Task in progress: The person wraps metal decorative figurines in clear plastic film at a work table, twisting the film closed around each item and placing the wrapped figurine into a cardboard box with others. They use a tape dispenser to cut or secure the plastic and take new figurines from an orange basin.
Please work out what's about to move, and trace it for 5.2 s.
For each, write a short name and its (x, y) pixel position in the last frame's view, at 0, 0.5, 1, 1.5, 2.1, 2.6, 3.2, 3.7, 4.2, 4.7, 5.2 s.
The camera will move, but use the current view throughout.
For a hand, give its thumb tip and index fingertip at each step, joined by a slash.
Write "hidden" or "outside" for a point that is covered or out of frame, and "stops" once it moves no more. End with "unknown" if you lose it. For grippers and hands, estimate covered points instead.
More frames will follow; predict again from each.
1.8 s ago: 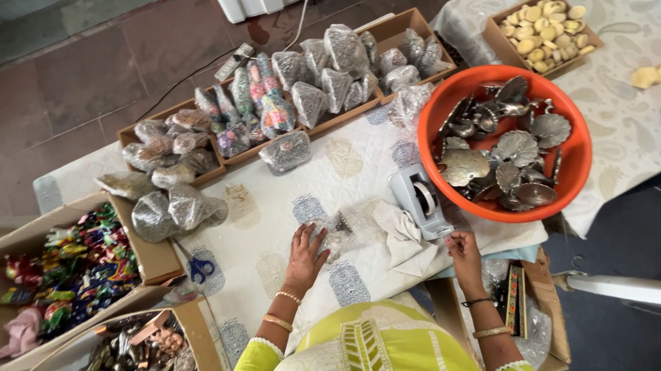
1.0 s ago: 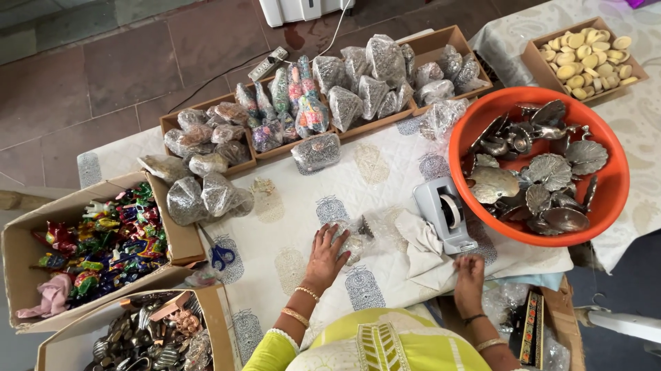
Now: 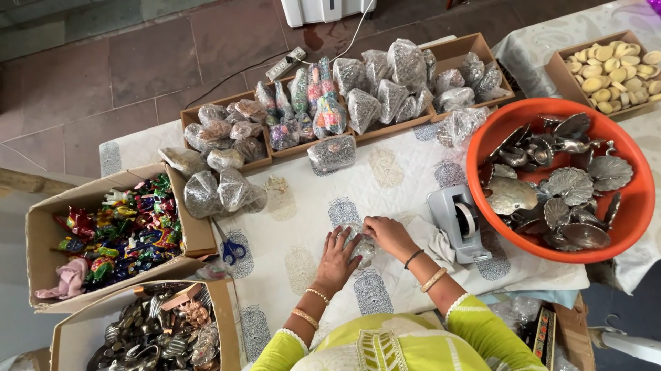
left hand: (361, 257)/(359, 235) (361, 258)/(359, 235) (362, 260)/(355, 232) (364, 262)/(359, 236) (363, 261)/(358, 234) (362, 264)/(365, 237) (363, 266)/(368, 241) (363, 266)/(369, 241) (364, 264)/(368, 239) (365, 264)/(364, 233) (376, 257)/(367, 229)
right hand: (367, 229)/(368, 229) (364, 231)/(366, 229) (369, 231)/(369, 221) (366, 232)/(363, 221) (381, 231)/(377, 221) (382, 253)/(380, 248) (375, 252)/(369, 233) (380, 244)/(375, 236) (379, 259)/(379, 253) (376, 251)/(376, 247) (379, 248)/(372, 232)

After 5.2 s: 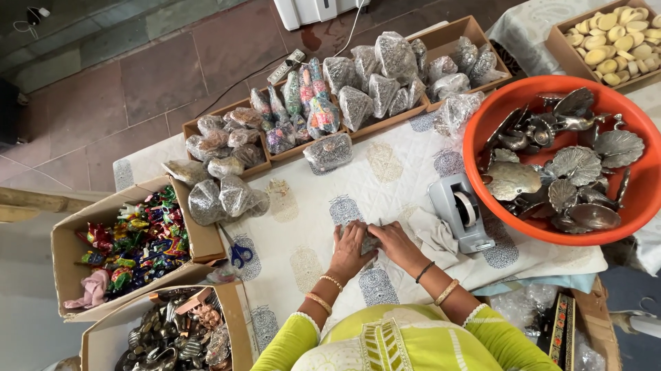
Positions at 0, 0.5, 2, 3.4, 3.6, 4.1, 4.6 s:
left hand: (376, 253)/(366, 225) (374, 251)/(368, 229) (375, 255)/(373, 243) stops
right hand: (379, 243)/(370, 228) (377, 237)/(369, 229) (388, 227)/(383, 220) (383, 228)/(375, 219) (379, 240)/(375, 230) (387, 240)/(379, 231) (392, 244)/(394, 215)

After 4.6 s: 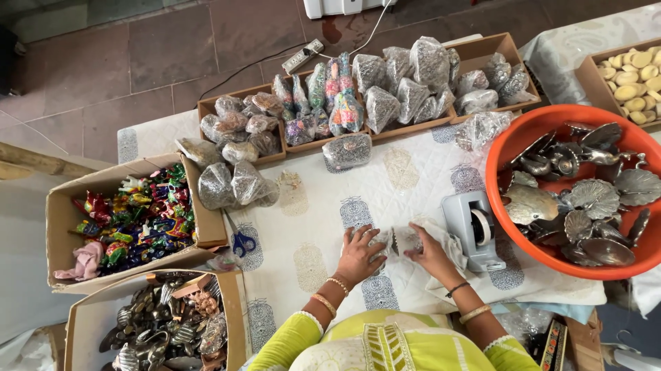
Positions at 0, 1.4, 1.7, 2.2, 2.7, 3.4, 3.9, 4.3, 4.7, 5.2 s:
left hand: (384, 260)/(383, 249) (386, 260)/(388, 249) (385, 257)/(387, 247) (383, 256)/(385, 243) (385, 255)/(382, 236) (385, 257)/(385, 243) (386, 254)/(383, 235) stops
right hand: (403, 252)/(409, 224) (399, 250)/(399, 239) (398, 247)/(397, 237) (394, 256)/(391, 241) (393, 253)/(395, 246) (392, 217)/(390, 214) (396, 217)/(393, 215) (401, 225)/(388, 218) (401, 227)/(396, 222) (401, 241)/(395, 235)

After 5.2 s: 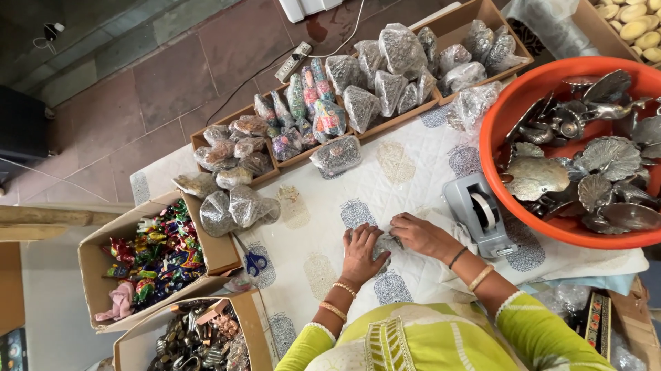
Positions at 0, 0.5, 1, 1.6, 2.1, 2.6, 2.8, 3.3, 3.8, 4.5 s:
metal figurine in clear plastic wrap: (385, 243) (384, 246) (386, 245) (380, 245) (381, 248) (377, 254) (378, 253) (381, 257) (382, 262) (387, 250)
left hand: (388, 255)/(380, 234) (387, 254)/(386, 237) (387, 252)/(387, 236) (387, 251)/(377, 232) (387, 251)/(379, 235) (379, 255)/(379, 234) (382, 259)/(378, 239) (383, 262)/(383, 244) (387, 263)/(389, 251) (386, 264)/(390, 250)
right hand: (401, 239)/(393, 234) (402, 271)/(391, 236) (403, 260)/(404, 242) (392, 246)/(389, 239) (395, 247)/(389, 238) (391, 242)/(393, 244) (390, 243)/(391, 243) (391, 232)/(389, 234) (394, 242)/(392, 240) (506, 245)/(510, 237)

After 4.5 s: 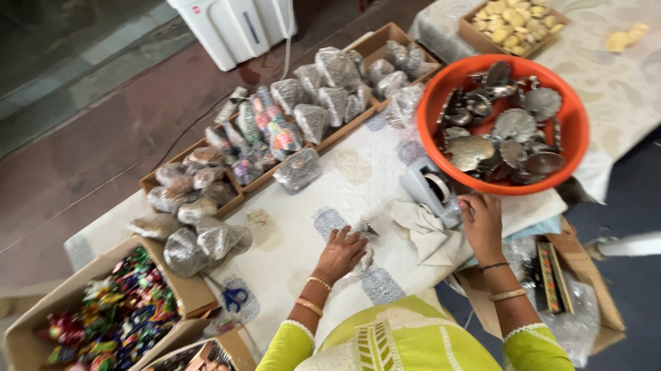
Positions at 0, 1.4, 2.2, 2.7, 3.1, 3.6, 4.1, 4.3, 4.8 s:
left hand: (366, 253)/(366, 241) (361, 250)/(363, 238) (362, 252)/(362, 242) (362, 252)/(362, 244) (362, 252)/(363, 242) (363, 251)/(363, 243) (361, 249)/(362, 241) (361, 247)/(363, 236) (358, 241)/(346, 218)
right hand: (460, 204)/(461, 198) (463, 222)/(463, 222) (361, 231)/(364, 230) (363, 230)/(358, 224) (372, 233)/(369, 232) (367, 233)/(362, 228) (365, 233)/(362, 230) (372, 230)/(362, 216) (362, 268)/(354, 233)

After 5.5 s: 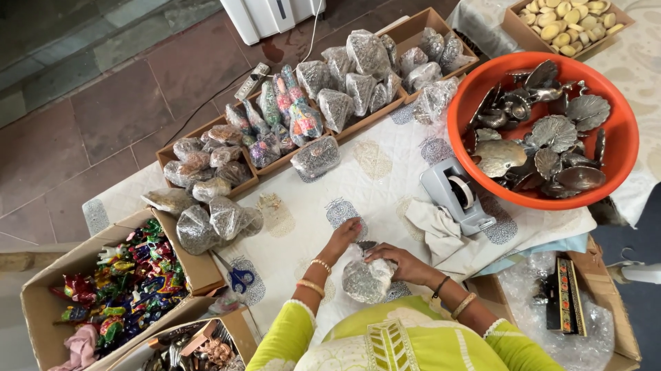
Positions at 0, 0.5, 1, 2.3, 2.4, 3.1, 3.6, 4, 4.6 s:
metal figurine in clear plastic wrap: (367, 274) (368, 276) (360, 259) (364, 279) stops
left hand: (359, 226)/(359, 218) (357, 244)/(362, 242) (352, 241)/(355, 236) (357, 250)/(353, 242) (354, 248)/(348, 238) (345, 246)/(349, 244) (352, 248)/(352, 245) (349, 258)/(348, 253) (353, 251)/(352, 246)
right hand: (389, 283)/(366, 261) (384, 290)/(367, 264) (370, 260)/(362, 241) (361, 255)/(358, 246) stops

